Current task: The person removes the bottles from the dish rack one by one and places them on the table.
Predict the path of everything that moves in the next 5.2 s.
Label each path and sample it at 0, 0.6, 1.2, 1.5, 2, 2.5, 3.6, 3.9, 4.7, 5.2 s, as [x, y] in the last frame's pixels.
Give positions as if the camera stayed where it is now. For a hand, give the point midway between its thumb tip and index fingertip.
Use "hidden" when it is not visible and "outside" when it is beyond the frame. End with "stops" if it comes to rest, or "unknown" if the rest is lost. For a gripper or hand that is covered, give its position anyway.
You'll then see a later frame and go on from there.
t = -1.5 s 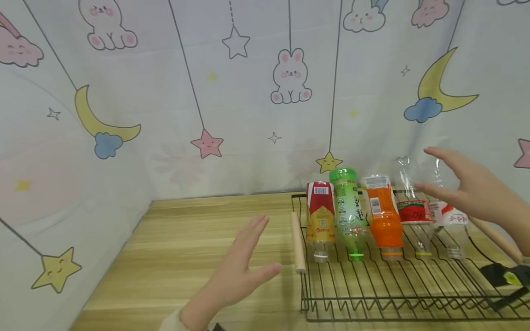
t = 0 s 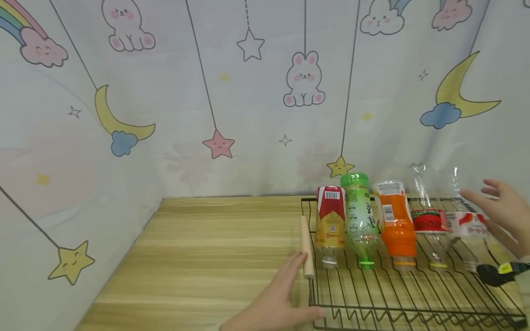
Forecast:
clear bottle with white and red label: [465, 219] [464, 218] [474, 206] [476, 192] [462, 168] [421, 173] [347, 220] [334, 229] [318, 239] [316, 239]
right hand: [469, 186] [459, 196] [476, 183] [480, 166] [454, 145] [400, 153] [313, 203] [299, 211] [286, 225] [285, 225]

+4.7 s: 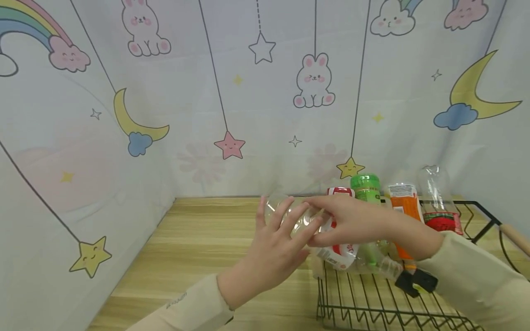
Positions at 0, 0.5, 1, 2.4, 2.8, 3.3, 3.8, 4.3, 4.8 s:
clear bottle with white and red label: [327, 237] [324, 238] [313, 222] [214, 175] [196, 181] [177, 192] [169, 203] [167, 212] [168, 215]
left hand: [309, 234] [307, 232] [296, 220] [207, 182] [192, 187] [176, 193] [167, 202] [164, 212] [166, 216]
right hand: [295, 224] [294, 224] [304, 202] [438, 160] [450, 170] [442, 184] [437, 192] [435, 202] [434, 205]

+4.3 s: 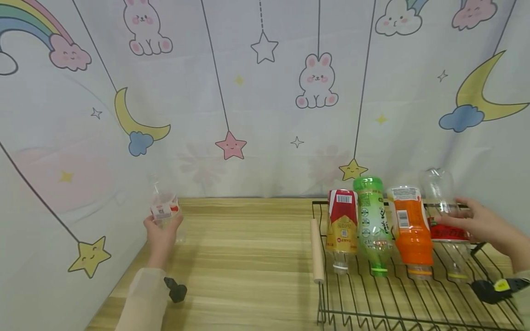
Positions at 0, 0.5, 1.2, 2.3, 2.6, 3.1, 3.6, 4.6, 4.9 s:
clear bottle with red label and yellow neck ring: [447, 223] [448, 224] [448, 224] [441, 184] [428, 181] [392, 190] [360, 202] [323, 222] [319, 225]
left hand: [165, 213] [167, 216] [166, 218] [150, 192] [174, 187] [227, 196] [266, 211] [303, 227] [304, 229]
right hand: [440, 206] [438, 209] [439, 209] [434, 175] [418, 173] [381, 185] [347, 198] [312, 220] [307, 223]

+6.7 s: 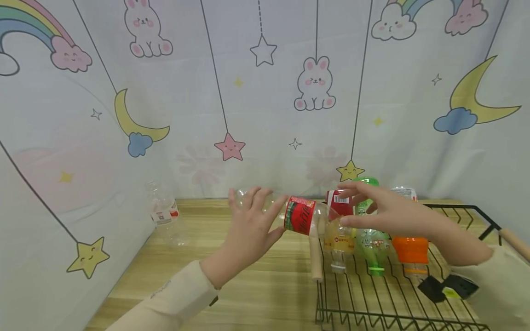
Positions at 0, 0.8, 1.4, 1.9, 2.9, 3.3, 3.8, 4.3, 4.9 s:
clear bottle with red label and yellow neck ring: [290, 212] [255, 187] [232, 182] [222, 185] [212, 194] [210, 199] [210, 204] stops
left hand: [280, 211] [250, 189] [229, 183] [220, 185] [209, 194] [207, 198] [207, 203] stops
right hand: [332, 203] [385, 184] [404, 185] [410, 188] [409, 201] [405, 207] [403, 212] stops

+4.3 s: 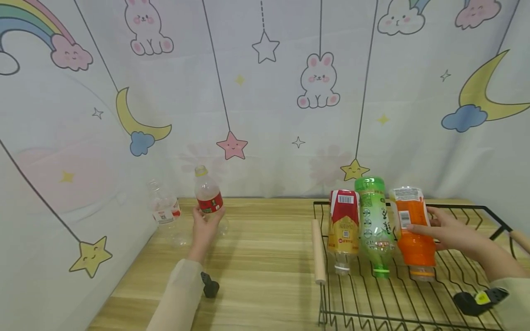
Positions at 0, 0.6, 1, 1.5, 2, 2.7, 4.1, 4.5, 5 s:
orange bottle: [415, 233] [415, 233] [419, 230] [424, 213] [413, 207] [379, 211] [337, 244] [331, 245] [328, 248]
left hand: [209, 205] [209, 204] [205, 202] [203, 199] [215, 197] [258, 212] [310, 240] [314, 244] [314, 247]
right hand: [406, 216] [407, 216] [411, 212] [413, 198] [403, 190] [365, 199] [315, 228] [311, 230] [308, 233]

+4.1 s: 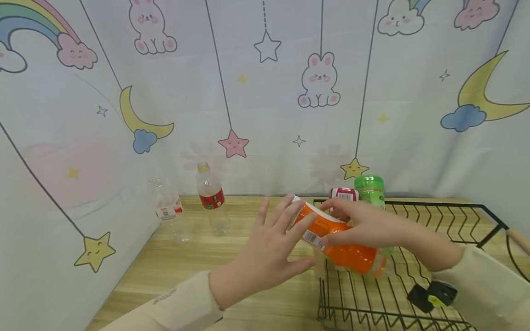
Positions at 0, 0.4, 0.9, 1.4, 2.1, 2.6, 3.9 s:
orange bottle: [335, 239] [330, 241] [327, 243] [322, 245] [314, 244] [296, 228] [206, 206]
left hand: [309, 236] [314, 240] [314, 243] [312, 245] [304, 242] [284, 228] [207, 211]
right hand: [315, 224] [310, 227] [307, 229] [303, 232] [307, 228] [325, 207] [379, 190]

